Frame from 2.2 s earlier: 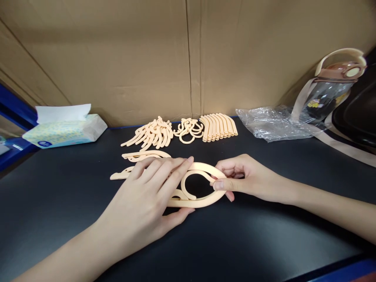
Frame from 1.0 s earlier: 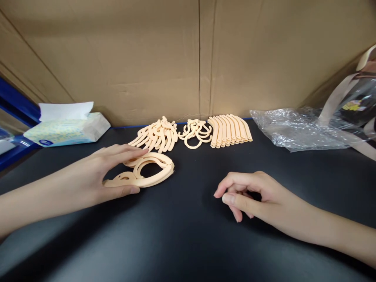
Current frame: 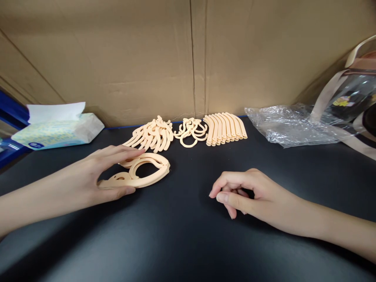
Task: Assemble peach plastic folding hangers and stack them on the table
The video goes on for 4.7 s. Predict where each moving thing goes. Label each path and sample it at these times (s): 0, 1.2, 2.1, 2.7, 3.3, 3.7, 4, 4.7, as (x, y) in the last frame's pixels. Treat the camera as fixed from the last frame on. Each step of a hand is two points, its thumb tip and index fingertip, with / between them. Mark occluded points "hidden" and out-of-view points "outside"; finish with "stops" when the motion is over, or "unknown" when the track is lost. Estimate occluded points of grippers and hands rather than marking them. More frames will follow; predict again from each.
left hand: (132, 186)/(143, 153) (112, 177)/(123, 147) (118, 173)/(121, 146) (119, 178)/(120, 145) (122, 149)/(133, 139) (145, 173)/(156, 156) (182, 260)/(200, 209) (176, 271)/(202, 221)
right hand: (213, 196)/(213, 204) (213, 198)/(212, 207) (214, 199)/(213, 207) (214, 200)/(213, 208) (214, 201)/(213, 208) (215, 201)/(213, 207) (219, 179)/(217, 186) (232, 116)/(238, 114)

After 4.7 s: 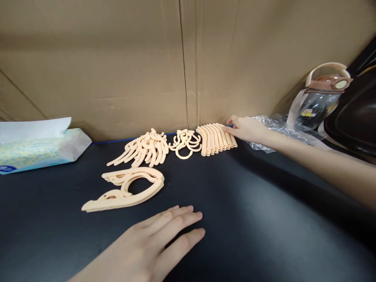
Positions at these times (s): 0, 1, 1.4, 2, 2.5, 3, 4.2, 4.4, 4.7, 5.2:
curved peach hanger arm: hidden (230, 131) (223, 144) (207, 182) stops
curved peach hanger arm: hidden (233, 130) (224, 140) (206, 177) stops
left hand: outside/(207, 234) outside/(205, 233) outside/(206, 235) outside/(204, 237) outside/(203, 238) (156, 180)/(168, 172) (147, 134)/(151, 142) (146, 132)/(146, 140) (136, 131)/(141, 141) (140, 151)/(165, 145)
right hand: (224, 128)/(228, 126) (226, 127)/(229, 122) (219, 147)/(215, 142) (210, 184)/(203, 184) (204, 184)/(194, 179) (237, 190)/(225, 189) (247, 192)/(236, 195) (247, 192)/(236, 194) (249, 194)/(238, 197) (250, 194)/(241, 191)

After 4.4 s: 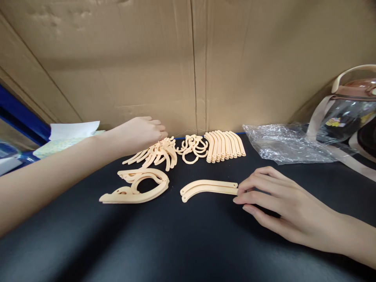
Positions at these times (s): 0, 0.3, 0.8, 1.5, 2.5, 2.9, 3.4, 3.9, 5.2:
wavy peach hanger clip piece: hidden hidden hidden (220, 220) (213, 208) (212, 207) (211, 211) (214, 208) (214, 208)
wavy peach hanger clip piece: hidden hidden hidden hidden hidden (165, 151) (214, 213) (225, 217) (215, 215)
left hand: (157, 137)/(157, 144) (148, 135)/(152, 144) (148, 155)/(171, 150) (203, 244)/(218, 219) (161, 152)/(162, 152) (161, 150)/(160, 150) (194, 219)/(198, 225) (222, 234)/(224, 231) (193, 226)/(201, 220)
right hand: (248, 205)/(236, 206) (249, 208)/(238, 209) (250, 207)/(240, 203) (243, 217)/(247, 232) (238, 209)/(236, 215) (238, 208)/(234, 212) (239, 210)/(233, 213) (247, 221)/(251, 232) (238, 212)/(236, 215)

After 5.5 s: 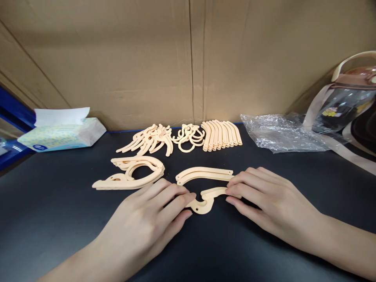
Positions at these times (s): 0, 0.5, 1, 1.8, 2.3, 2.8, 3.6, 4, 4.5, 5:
peach plastic hanger hook: (186, 146) (186, 146) (187, 145) (185, 164) (198, 203) (214, 247) (203, 230) (204, 230) (207, 234) (208, 230)
left hand: (189, 206)/(197, 201) (178, 173)/(179, 169) (188, 140)/(189, 143) (179, 178)/(179, 181) unknown
right hand: (231, 195)/(229, 197) (234, 200)/(231, 201) (239, 200)/(236, 203) (240, 194)/(237, 197) (236, 225)/(215, 217) (235, 237)/(232, 239) (237, 246)/(235, 239) (237, 246)/(231, 233) (240, 243)/(240, 243) (241, 258)/(241, 252)

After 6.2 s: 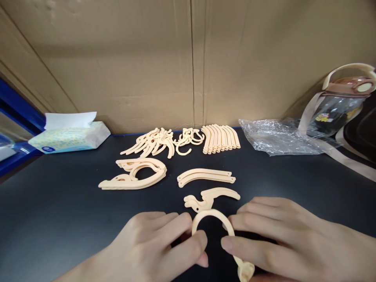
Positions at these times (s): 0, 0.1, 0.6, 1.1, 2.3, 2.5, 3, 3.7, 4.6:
curved peach hanger arm: (206, 177) (206, 177) (206, 177) (206, 177) (206, 177) (206, 177) (206, 177) (201, 176) (155, 222)
peach plastic hanger hook: (220, 217) (221, 219) (227, 218) (231, 178) (234, 169) (235, 168) (235, 167) (243, 159) (233, 179)
left hand: (201, 242)/(198, 258) (203, 246)/(196, 265) (201, 244)/(210, 236) (178, 184)/(181, 183) (180, 185)/(176, 186) (180, 186)/(176, 187) (180, 187)/(175, 187) (172, 181)/(176, 180) (166, 172)/(174, 180)
right hand: (245, 271)/(226, 247) (246, 276)/(219, 244) (241, 275)/(231, 244) (234, 229)/(229, 200) (231, 202)/(228, 187) (231, 200)/(228, 184) (231, 201)/(228, 184) (240, 194)/(234, 172) (234, 226)/(224, 198)

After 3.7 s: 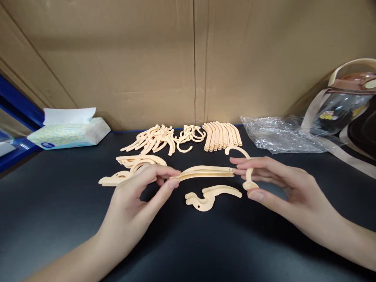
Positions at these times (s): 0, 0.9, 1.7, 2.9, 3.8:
curved peach hanger arm: (203, 173) (156, 220) hidden (177, 195) (166, 210)
wavy peach hanger clip piece: (210, 197) (210, 197) (210, 197) (209, 183) (211, 183)
peach plastic hanger hook: (247, 157) (236, 176) (232, 185) (233, 176) (242, 172)
left hand: (174, 178)/(177, 177) (167, 169)/(175, 177) unknown
right hand: (243, 192)/(237, 169) (237, 225)/(227, 196) (242, 201)/(226, 198) (238, 198)/(225, 187) (237, 191)/(240, 193)

